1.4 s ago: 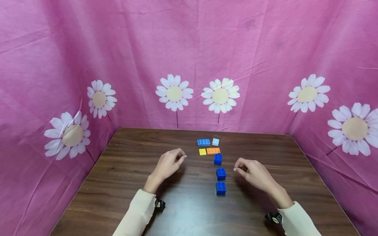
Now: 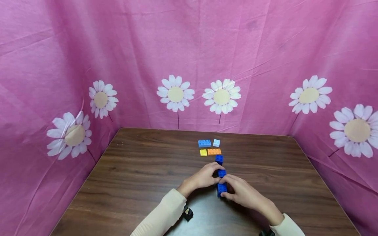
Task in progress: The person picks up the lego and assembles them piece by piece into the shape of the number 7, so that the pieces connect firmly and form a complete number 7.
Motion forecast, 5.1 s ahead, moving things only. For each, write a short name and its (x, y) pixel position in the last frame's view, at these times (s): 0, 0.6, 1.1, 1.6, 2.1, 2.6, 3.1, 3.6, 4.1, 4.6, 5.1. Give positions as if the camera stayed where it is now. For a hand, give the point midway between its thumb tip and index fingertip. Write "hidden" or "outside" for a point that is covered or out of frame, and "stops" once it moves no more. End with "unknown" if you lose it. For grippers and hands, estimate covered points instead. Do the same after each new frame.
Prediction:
dark blue square brick: (222, 189) (222, 189) (222, 189) (220, 181) (214, 170) (207, 163) (205, 166) stops
dark blue square brick: (222, 174) (221, 174) (218, 174) (211, 173) (205, 174) (204, 174) (204, 176) stops
left hand: (228, 176) (227, 176) (223, 176) (216, 176) (210, 176) stops
right hand: (225, 192) (226, 193) (225, 192) (223, 184) (217, 172) (209, 164) (206, 168) (207, 170) stops

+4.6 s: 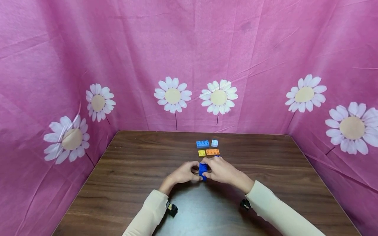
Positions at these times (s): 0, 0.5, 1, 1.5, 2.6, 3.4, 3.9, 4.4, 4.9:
left hand: (206, 177) (207, 177) (207, 177) (207, 177) (208, 170) stops
right hand: (205, 172) (205, 172) (206, 173) (205, 172) (220, 159) (219, 162) (219, 161) (216, 156) (211, 158)

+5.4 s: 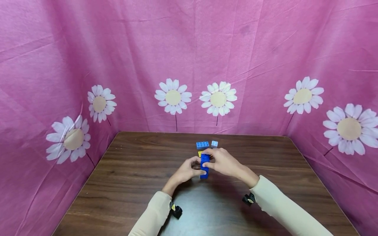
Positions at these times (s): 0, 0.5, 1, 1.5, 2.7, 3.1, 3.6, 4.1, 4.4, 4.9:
dark blue square brick: (205, 169) (205, 170) (205, 170) (205, 171) (205, 170) (205, 170) (205, 170) (211, 169) (217, 169) (223, 169)
dark blue square brick: (204, 176) (204, 176) (204, 176) (204, 176) (204, 176) (204, 175) (204, 175) (210, 175) (216, 175) (222, 174)
dark blue square brick: (206, 160) (206, 161) (205, 162) (205, 162) (205, 162) (205, 162) (206, 161) (212, 161) (218, 161) (224, 161)
left hand: (209, 170) (209, 170) (209, 170) (210, 170) (209, 169) (209, 170) (209, 169) (215, 169) (220, 169) (214, 161)
right hand: (206, 161) (206, 162) (206, 163) (206, 163) (206, 163) (206, 163) (206, 163) (213, 162) (220, 163) (226, 162)

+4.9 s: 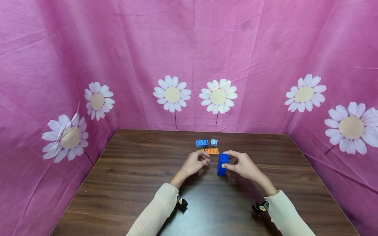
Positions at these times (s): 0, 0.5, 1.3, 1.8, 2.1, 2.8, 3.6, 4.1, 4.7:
orange rectangular brick: (212, 151) (212, 151) (216, 153) (216, 154) (217, 155) (218, 147) (224, 149) (223, 154) (225, 155)
left hand: (214, 160) (218, 150) (221, 155) (220, 154) (221, 157) (223, 149) (230, 151) (230, 156) (232, 159)

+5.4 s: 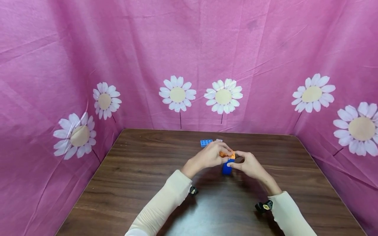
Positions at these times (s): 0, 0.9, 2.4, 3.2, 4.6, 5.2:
dark blue square brick: (228, 167) (228, 168) (227, 168) (239, 165) hidden (242, 163)
dark blue square brick: (227, 172) (227, 172) (227, 172) (237, 170) hidden (240, 168)
dark blue square brick: (230, 161) (230, 162) (231, 161) (240, 159) hidden (243, 159)
orange rectangular brick: (228, 155) (229, 155) (231, 156) (239, 152) stops
left hand: (237, 159) (236, 159) (236, 159) (219, 157) (198, 155) (202, 142)
right hand: (233, 161) (233, 162) (232, 161) (245, 158) (235, 165) (211, 159)

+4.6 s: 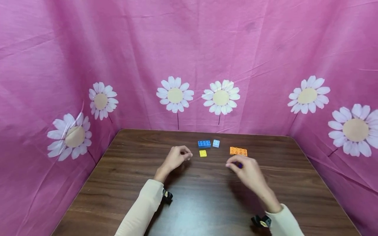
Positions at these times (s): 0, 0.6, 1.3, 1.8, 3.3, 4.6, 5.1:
yellow square brick: (203, 153) (203, 153) (203, 157) (204, 160) (200, 150) (200, 144) (202, 145)
left hand: (196, 155) (200, 143) (207, 147) (206, 150) (202, 142) (205, 144) (205, 144)
right hand: (233, 166) (209, 160) (208, 162) (209, 165) (205, 149) (210, 143) (208, 143)

